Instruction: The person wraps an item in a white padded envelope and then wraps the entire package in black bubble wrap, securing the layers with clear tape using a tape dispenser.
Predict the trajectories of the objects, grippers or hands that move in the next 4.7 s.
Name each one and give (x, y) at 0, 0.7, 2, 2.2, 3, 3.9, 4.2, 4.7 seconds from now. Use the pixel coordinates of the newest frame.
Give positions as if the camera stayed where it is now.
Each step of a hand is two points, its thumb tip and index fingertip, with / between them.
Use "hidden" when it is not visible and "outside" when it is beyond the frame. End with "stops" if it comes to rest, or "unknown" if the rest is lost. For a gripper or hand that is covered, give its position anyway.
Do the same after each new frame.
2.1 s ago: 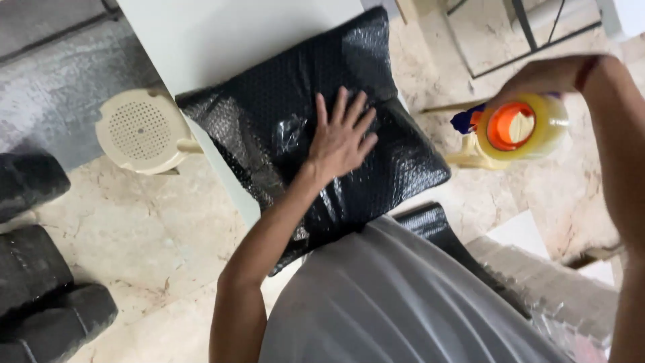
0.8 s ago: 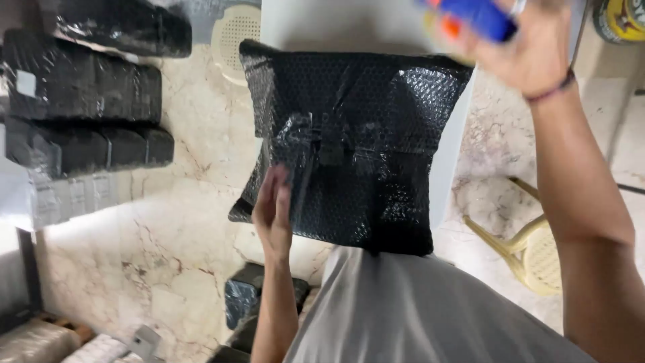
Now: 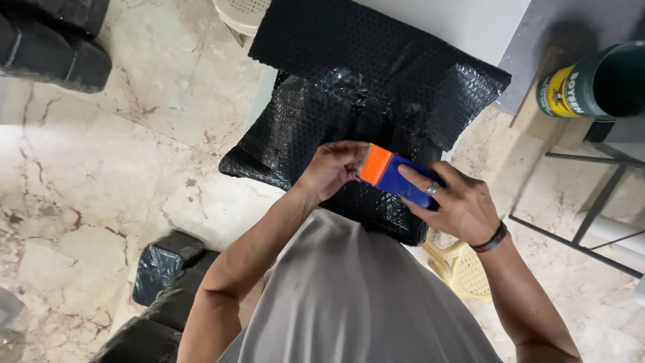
blue and orange tape dispenser: (401, 176) (412, 131) (469, 160) (470, 160) (537, 187) (327, 149) (322, 150) (402, 140)
left hand: (365, 151)/(371, 145) (309, 75)/(311, 69) (382, 102)/(375, 60) (383, 104)/(377, 61) (419, 137)/(432, 87) (286, 115)/(296, 112) (295, 115)/(301, 115) (282, 125)/(287, 114)
right hand: (411, 198)/(402, 171) (409, 151)/(407, 116) (473, 182)/(470, 145) (458, 159)/(460, 140) (565, 196)/(545, 180) (318, 165)/(300, 130) (300, 172)/(292, 138) (384, 126)/(389, 103)

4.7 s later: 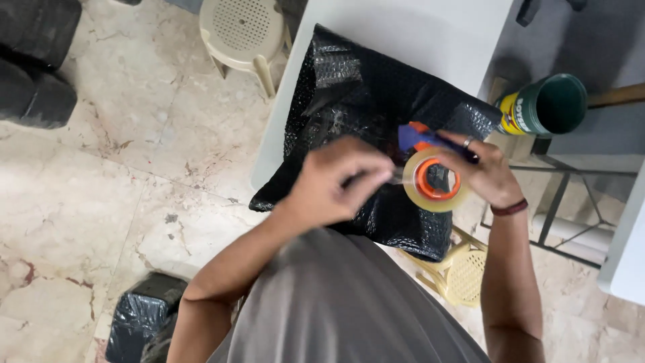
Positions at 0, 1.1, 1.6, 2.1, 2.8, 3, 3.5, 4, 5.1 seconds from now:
black bubble-wrapped package: (373, 136) (371, 147) (373, 140) (369, 147) (365, 148) (369, 148) (371, 144) (373, 142) (361, 137)
blue and orange tape dispenser: (433, 168) (410, 161) stops
left hand: (385, 171)/(391, 162) (299, 135)/(301, 135) (311, 134)/(302, 134) (325, 126)/(327, 126) (288, 113)/(311, 113) (311, 119)/(320, 118) (322, 120)/(324, 125) (318, 132)/(316, 125) (317, 125)/(316, 108)
right hand: (433, 160)/(433, 139) (252, 127)/(247, 129) (284, 102)/(311, 119) (296, 97)/(306, 107) (301, 105)/(305, 100) (299, 102)/(304, 101) (292, 89)/(297, 93) (285, 94)/(287, 98) (307, 113)/(314, 118)

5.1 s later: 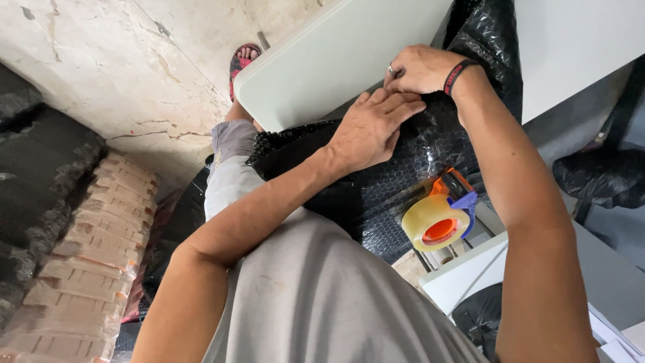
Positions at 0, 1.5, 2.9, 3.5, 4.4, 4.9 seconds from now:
black bubble-wrapped package: (413, 151) (401, 159) (429, 180) stops
blue and orange tape dispenser: (439, 214) (439, 214) (449, 235) (386, 299) (393, 268) (393, 220)
left hand: (400, 126)/(418, 110) (372, 102)/(385, 87) (494, 202)/(443, 200) (400, 231)/(388, 230) outside (480, 303)/(432, 292)
right hand: (392, 87)/(391, 95) (420, 111)/(412, 118) (451, 248)/(499, 242) (376, 334)/(419, 332) (408, 301)/(429, 290) outside

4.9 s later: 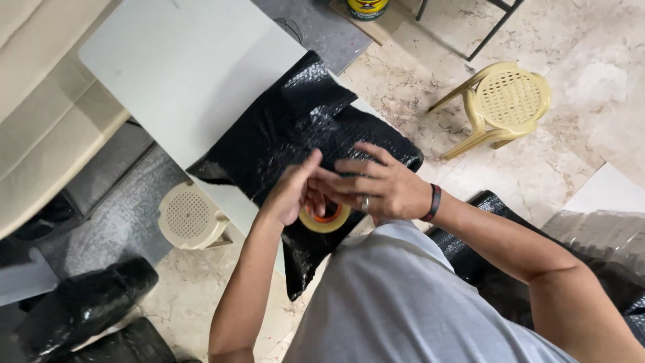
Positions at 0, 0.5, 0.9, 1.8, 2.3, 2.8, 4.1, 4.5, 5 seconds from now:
black bubble-wrapped package: (302, 161) (312, 154) (303, 162) (335, 138) (327, 139) (330, 133) (318, 159) (327, 142) (312, 158)
left hand: (315, 154)/(340, 179) (355, 126)/(347, 122) (352, 151)/(337, 152) (439, 178)/(432, 156) (407, 186)/(420, 182) (409, 182)/(422, 184) (337, 126)/(347, 121) (363, 127)/(353, 126) (332, 144)/(333, 141)
right hand: (342, 204)/(330, 201) (472, 22)/(433, 15) (421, 112)/(403, 121) (473, 156)/(443, 160) (419, 135)/(391, 145) (435, 103)/(409, 111) (377, 101)/(359, 124) (387, 97)/(360, 121) (365, 113)/(345, 139)

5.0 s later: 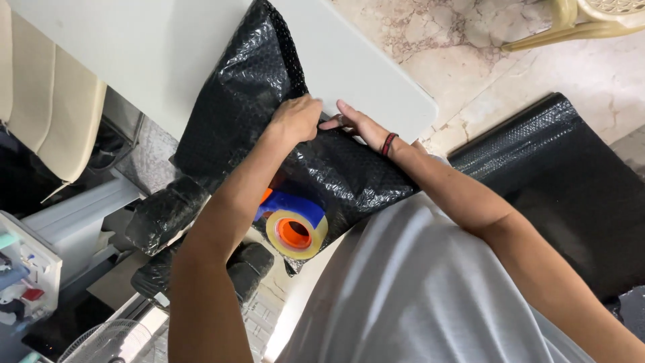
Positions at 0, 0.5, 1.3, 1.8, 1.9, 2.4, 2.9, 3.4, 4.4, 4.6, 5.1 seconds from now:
black bubble-wrapped package: (287, 146) (285, 148) (289, 150) (289, 151) (289, 151) (279, 167) (252, 193) (255, 188) (285, 156) (286, 160) (295, 135)
blue and orange tape dispenser: (293, 224) (293, 224) (293, 224) (293, 224) (293, 224) (293, 224) (294, 222) (288, 209) (312, 177) (354, 125) (423, 37)
left hand: (309, 126)/(313, 115) (307, 119)/(310, 121) (307, 118)/(308, 121) (314, 137)/(309, 131) (313, 138)/(308, 129) (268, 119)/(283, 116) (241, 206)/(241, 199) (277, 189)/(292, 191) (266, 167)/(285, 164) (270, 179)/(291, 174) (229, 149)/(234, 130)
right hand: (339, 97)/(322, 125) (346, 98)/(329, 109) (318, 128)/(317, 130) (324, 121)/(323, 123) (323, 123)/(321, 124) (304, 132)/(316, 145) (299, 222)/(298, 190) (293, 205)/(292, 180) (319, 172)/(319, 146) (367, 117)/(364, 108) (400, 41)/(399, 36)

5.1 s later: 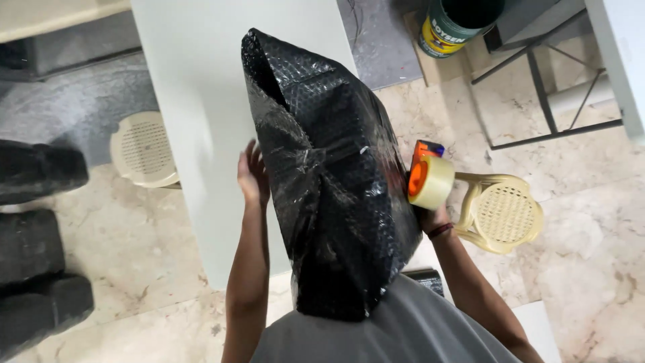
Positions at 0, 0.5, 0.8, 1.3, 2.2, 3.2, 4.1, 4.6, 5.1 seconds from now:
black bubble-wrapped package: (328, 176) (315, 178) (283, 172) (280, 172) (245, 242) (248, 228) (252, 219) (252, 202) (255, 204)
blue and orange tape dispenser: (429, 175) (415, 187) (374, 184) (377, 168) (351, 179) stops
left hand: (244, 151)/(256, 140) (230, 125)/(240, 116) (200, 126)/(210, 119) (178, 134)/(187, 123) (285, 312)/(281, 302) (245, 311)/(275, 299) (248, 345)/(211, 285) (257, 283)/(287, 272) (258, 267)/(265, 277)
right hand: (417, 168)/(413, 166) (404, 160)/(401, 164) (369, 161)/(368, 169) (369, 169)/(376, 179) (324, 306)/(342, 282) (327, 321)/(317, 304) (349, 312)/(339, 256) (300, 274)/(290, 251) (295, 266)/(288, 246)

